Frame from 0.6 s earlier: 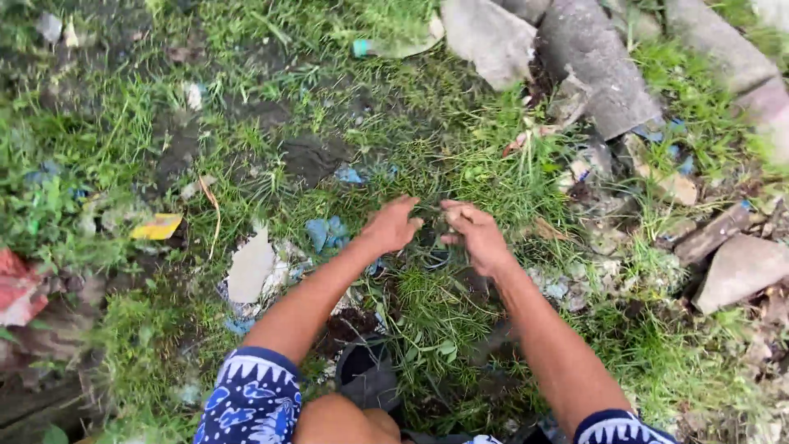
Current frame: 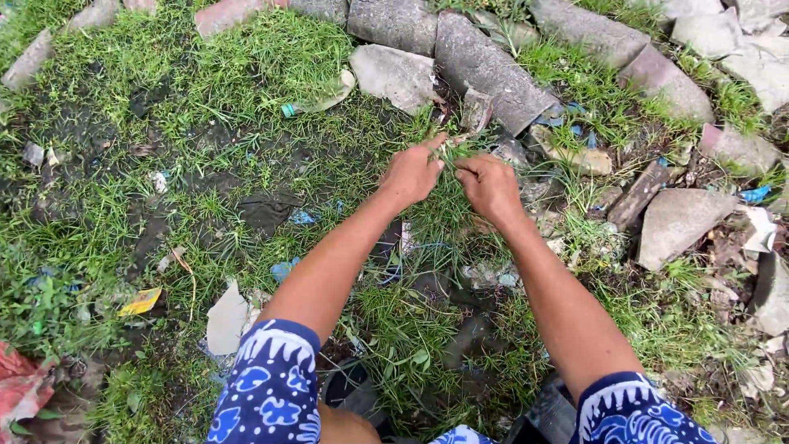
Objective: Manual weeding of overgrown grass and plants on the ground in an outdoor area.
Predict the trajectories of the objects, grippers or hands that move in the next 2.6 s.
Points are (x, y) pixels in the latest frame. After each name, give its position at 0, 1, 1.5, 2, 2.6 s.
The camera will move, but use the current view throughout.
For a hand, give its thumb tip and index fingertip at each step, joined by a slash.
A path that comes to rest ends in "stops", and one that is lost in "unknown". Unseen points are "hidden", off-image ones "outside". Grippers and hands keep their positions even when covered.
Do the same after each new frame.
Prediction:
small tuft of green grass: hidden hidden (318, 206) (346, 216) (384, 228)
left hand: (443, 165)/(448, 140) (301, 237)/(308, 226) (305, 234)/(298, 219) (339, 231)/(334, 208) (372, 223)/(374, 203)
right hand: (459, 174)/(459, 162) (354, 231)/(350, 222) (313, 211)/(309, 196) (347, 202)/(341, 209) (396, 221)/(391, 217)

